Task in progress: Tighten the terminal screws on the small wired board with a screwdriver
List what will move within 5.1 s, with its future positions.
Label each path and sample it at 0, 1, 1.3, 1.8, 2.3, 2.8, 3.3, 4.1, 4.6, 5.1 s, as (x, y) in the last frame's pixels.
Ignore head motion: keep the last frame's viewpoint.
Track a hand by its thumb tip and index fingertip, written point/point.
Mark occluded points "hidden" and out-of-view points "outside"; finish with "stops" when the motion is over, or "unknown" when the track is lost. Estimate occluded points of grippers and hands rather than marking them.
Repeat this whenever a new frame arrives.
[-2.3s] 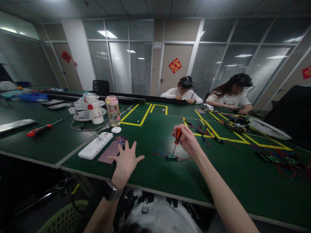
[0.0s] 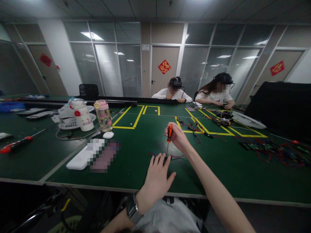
orange and black screwdriver: (169, 140) (170, 140) (170, 140) (169, 141) (167, 144) (176, 139) (173, 140) (172, 141) (170, 145) (169, 145)
left hand: (174, 172)/(170, 156) (173, 172)/(170, 157) (173, 172)/(171, 158) (174, 172)/(171, 158) (174, 173)/(175, 161) (174, 172)/(173, 159) stops
right hand: (172, 124)/(168, 127) (172, 126)/(171, 126) (172, 126)/(171, 127) (172, 128)/(171, 127) (166, 131)/(163, 128) (180, 123)/(179, 124) (177, 124)/(177, 124) (175, 128)/(173, 127) (172, 142)/(170, 134) (166, 139)/(165, 134)

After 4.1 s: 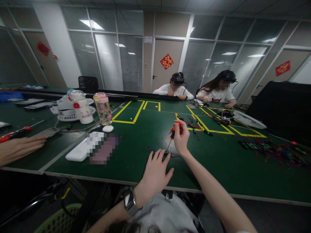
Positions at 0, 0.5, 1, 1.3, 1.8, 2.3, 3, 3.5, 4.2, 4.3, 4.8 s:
right hand: (176, 124)/(174, 123) (173, 138)/(171, 129) (167, 134)/(166, 129) (169, 129)/(164, 123) (171, 130)/(171, 129) (172, 130)/(168, 129) (177, 127)/(171, 125) (178, 126)/(174, 124) stops

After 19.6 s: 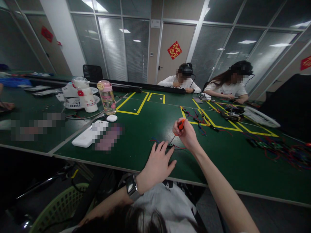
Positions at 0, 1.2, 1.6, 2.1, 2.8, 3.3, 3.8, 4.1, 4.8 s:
right hand: (184, 119)/(179, 124) (184, 118)/(179, 126) (176, 112)/(177, 114) (180, 113)/(180, 118) (182, 113)/(180, 117) (181, 113)/(178, 117) (180, 114)/(176, 116) (177, 117)/(175, 117) (179, 116)/(176, 115)

